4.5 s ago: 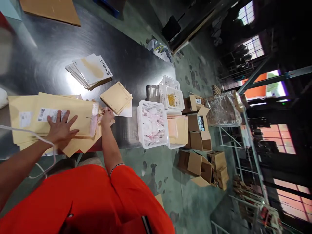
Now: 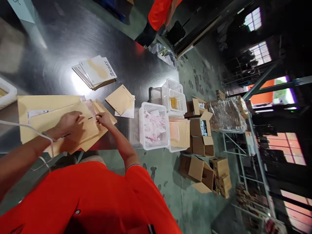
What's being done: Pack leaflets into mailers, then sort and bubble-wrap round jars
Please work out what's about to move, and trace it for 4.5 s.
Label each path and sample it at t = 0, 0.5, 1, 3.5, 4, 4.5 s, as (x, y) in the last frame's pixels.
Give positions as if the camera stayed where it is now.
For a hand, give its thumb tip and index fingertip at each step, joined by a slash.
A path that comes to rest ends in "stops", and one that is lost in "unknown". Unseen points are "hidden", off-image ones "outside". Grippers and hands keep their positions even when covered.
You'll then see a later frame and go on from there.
yellow padded mailer with label: (37, 107) (37, 107) (37, 107) (51, 118) (54, 120) (67, 126)
white and tan Sheauty leaflet: (120, 99) (120, 99) (120, 99) (101, 108) (98, 116) hidden
pink-white adhesive backing strip: (92, 109) (85, 100) (145, 109) (111, 133) (113, 135) hidden
left hand: (83, 119)/(83, 119) (80, 127)/(77, 115) (83, 125)/(79, 114) (85, 116)/(79, 117) (83, 117)/(83, 118) (82, 125)/(82, 119)
right hand: (96, 116)/(95, 118) (85, 102)/(84, 101) (134, 110)/(133, 109) (115, 114)/(112, 114) (105, 115)/(108, 118) (101, 117)/(99, 116)

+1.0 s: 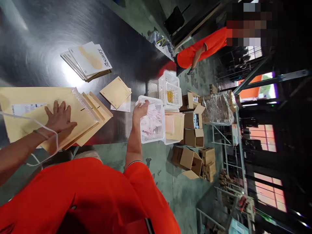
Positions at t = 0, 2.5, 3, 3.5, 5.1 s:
yellow padded mailer with label: (22, 101) (40, 112) (43, 113) (59, 120) (53, 123)
white and tan Sheauty leaflet: (116, 92) (96, 101) (92, 109) hidden hidden
pink-white adhesive backing strip: (142, 102) (107, 127) (109, 129) hidden hidden
left hand: (77, 119)/(72, 108) (78, 109)/(72, 110) (76, 111)/(76, 112) (75, 119)/(75, 113) (76, 121)/(69, 108)
right hand: (130, 103)/(130, 102) (111, 107)/(107, 107) (100, 108)/(103, 112) (96, 111)/(93, 110) (116, 102)/(114, 104)

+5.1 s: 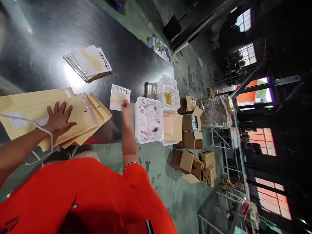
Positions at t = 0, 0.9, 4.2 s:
left hand: (76, 120)/(69, 107) (75, 121)/(70, 107) (75, 116)/(75, 116)

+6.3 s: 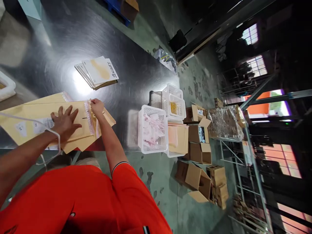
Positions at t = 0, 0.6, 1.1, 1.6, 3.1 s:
pink-white adhesive backing strip: (90, 117) (90, 116) (122, 121) (160, 121) hidden
left hand: (81, 121)/(76, 110) (82, 122)/(76, 111) (82, 120)/(75, 110) (87, 128)/(83, 110) (69, 119)/(67, 108)
right hand: (91, 102)/(90, 103) (85, 97)/(85, 101) (128, 110)/(130, 110) (163, 120)/(163, 119) (71, 132)/(72, 123)

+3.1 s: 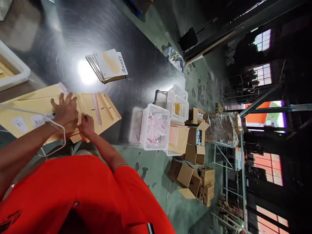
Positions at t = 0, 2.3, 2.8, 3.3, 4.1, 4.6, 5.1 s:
yellow padded mailer with label: hidden (47, 110) (59, 118) (70, 118) (66, 119) stops
white and tan Sheauty leaflet: (113, 64) (97, 103) (100, 107) hidden hidden hidden hidden
pink-white adhesive backing strip: hidden hidden hidden hidden (97, 110) (94, 103) hidden
left hand: (78, 110)/(77, 99) (83, 105)/(80, 110) (83, 110)/(81, 114) (96, 117)/(94, 121) (80, 118)/(79, 103) (80, 118)/(78, 103) (83, 119)/(77, 102)
right hand: (78, 123)/(80, 115) (109, 107)/(109, 105) (110, 110)/(111, 108) (94, 122)/(94, 124) (99, 90)/(94, 97) (91, 96)/(89, 94) unknown

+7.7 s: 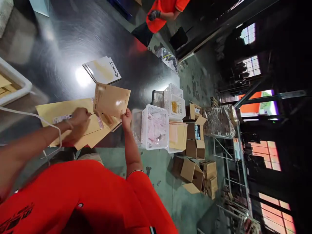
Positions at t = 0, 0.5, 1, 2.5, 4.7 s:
white and tan Sheauty leaflet: (112, 101) (111, 112) (114, 113) hidden hidden
pink-white adhesive backing strip: (117, 127) (123, 136) (126, 136) hidden hidden
right hand: (121, 111)/(120, 110) (121, 116)/(123, 117) (122, 117)/(123, 116) unknown

